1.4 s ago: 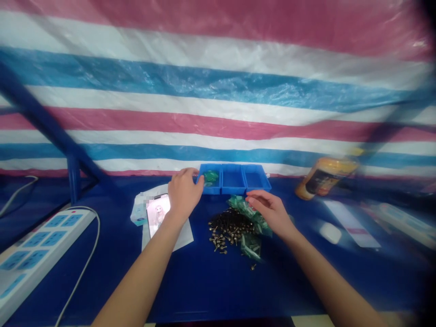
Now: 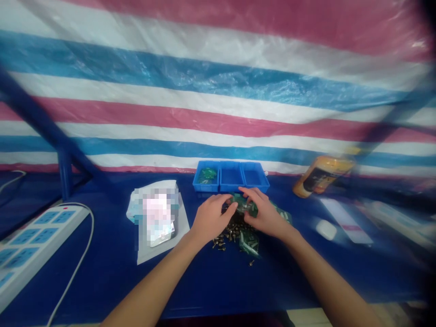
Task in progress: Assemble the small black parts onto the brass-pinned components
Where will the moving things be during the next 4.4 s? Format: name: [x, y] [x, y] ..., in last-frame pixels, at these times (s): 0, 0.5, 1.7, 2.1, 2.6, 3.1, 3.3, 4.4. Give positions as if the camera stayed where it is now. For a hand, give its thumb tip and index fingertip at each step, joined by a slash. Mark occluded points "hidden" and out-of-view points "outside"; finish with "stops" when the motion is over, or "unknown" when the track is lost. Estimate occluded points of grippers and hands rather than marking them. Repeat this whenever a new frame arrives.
small green plastic packet: [240, 202] [238, 202] [236, 201] [237, 200] [210, 174] stops
left hand: [234, 203]/[234, 199] [234, 207]/[235, 200] [240, 211]/[239, 210] [237, 205]/[238, 201] [206, 175]/[206, 174] [212, 176]/[213, 179] [216, 186]/[221, 185] [238, 205]/[237, 202]
right hand: [248, 212]/[238, 190] [247, 206]/[237, 196] [242, 207]/[241, 209] [243, 205]/[240, 200] [248, 199]/[245, 195] [246, 204]/[244, 196] [241, 203]/[238, 199] [241, 201]/[239, 204]

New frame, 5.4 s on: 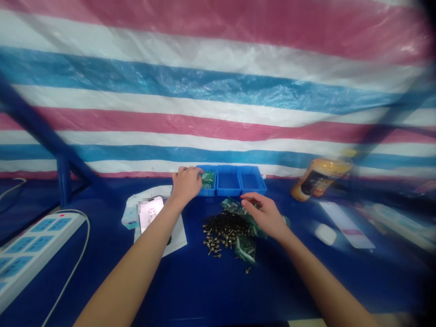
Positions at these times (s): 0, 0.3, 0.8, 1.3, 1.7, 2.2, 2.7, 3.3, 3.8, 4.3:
small green plastic packet: [231, 206] [231, 206] [231, 206] [224, 202] [230, 195] [230, 195] [225, 193] [204, 180] stops
left hand: [199, 176]/[204, 173] [204, 182]/[208, 180] [205, 178]/[210, 177] [212, 200]/[219, 199] [212, 206]/[211, 207] [197, 197]/[193, 200] [222, 194]/[221, 201] [200, 174]/[195, 172] [216, 186]/[210, 188] [229, 214]/[232, 213]
right hand: [244, 202]/[241, 200] [244, 204]/[242, 201] [242, 207]/[242, 202] [231, 205]/[233, 208] [240, 193]/[236, 196] [242, 192]/[238, 194] [233, 195]/[234, 194] [248, 188]/[245, 188] [240, 212]/[244, 205] [239, 213]/[244, 204]

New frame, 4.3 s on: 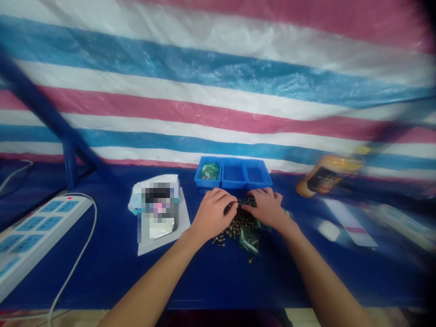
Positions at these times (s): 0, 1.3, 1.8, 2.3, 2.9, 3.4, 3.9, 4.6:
small green plastic packet: [251, 201] [243, 191] [235, 190] stops
left hand: [235, 203]/[238, 203] [236, 199]/[234, 191] [232, 194]/[231, 201] [235, 197]/[235, 200] [234, 196]/[234, 200] [235, 198]/[234, 201] [233, 196]/[233, 199] [232, 196]/[232, 199]
right hand: [243, 204]/[248, 195] [245, 187]/[252, 191] [235, 197]/[235, 199] [236, 194]/[237, 197] [236, 194]/[237, 198] [236, 194]/[237, 197] stops

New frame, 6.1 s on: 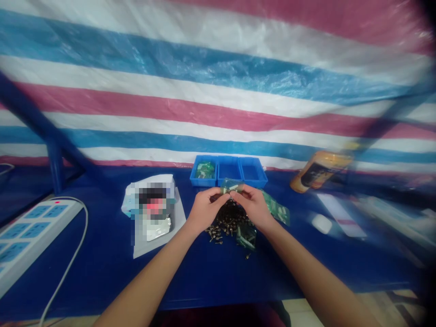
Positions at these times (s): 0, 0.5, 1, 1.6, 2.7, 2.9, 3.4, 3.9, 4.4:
small green plastic packet: [231, 186] [231, 187] [231, 189] [232, 189] [207, 167] [209, 166] [207, 165] [205, 170] [205, 170]
left hand: [229, 195]/[230, 195] [229, 196]/[228, 200] [230, 196]/[228, 200] [230, 197]/[228, 200] [210, 170]/[204, 164] [211, 172]/[208, 173] [219, 171]/[210, 178] [227, 190]/[230, 185] [234, 201]/[240, 200]
right hand: [232, 194]/[230, 192] [230, 194]/[229, 196] [232, 195]/[230, 196] [232, 195]/[232, 197] [250, 179]/[248, 170] [247, 182]/[245, 173] [232, 203]/[230, 196] [235, 204]/[232, 206] [238, 204]/[233, 206]

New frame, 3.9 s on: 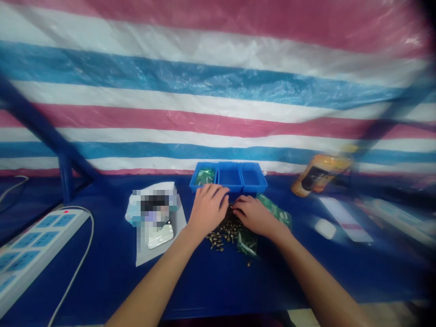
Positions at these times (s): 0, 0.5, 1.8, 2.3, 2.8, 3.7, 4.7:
left hand: [227, 196]/[230, 191] [234, 207]/[240, 206] [234, 208]/[240, 207] [233, 207]/[239, 206] [232, 205]/[236, 200] [230, 201]/[230, 201] [231, 201]/[233, 202]
right hand: [236, 210]/[233, 212] [238, 210]/[234, 212] [238, 209]/[239, 211] [240, 206]/[234, 206] [240, 196]/[234, 193] [234, 200]/[230, 200] [236, 201]/[228, 199]

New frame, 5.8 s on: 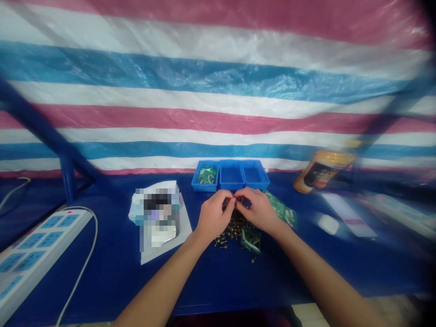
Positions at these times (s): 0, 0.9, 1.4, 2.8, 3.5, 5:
small black part: [235, 197] [237, 194] [240, 185] [230, 169] stops
brass-pinned component: [233, 198] [236, 196] [239, 185] [228, 170] stops
left hand: [232, 201]/[234, 201] [229, 195]/[230, 196] [228, 196]/[229, 199] [206, 183]/[196, 176] [229, 195]/[226, 188] [160, 226]/[153, 213]
right hand: [238, 202]/[234, 200] [238, 195]/[239, 204] [243, 186]/[243, 188] [244, 201]/[236, 199] [244, 200]/[236, 195] [237, 196]/[236, 196]

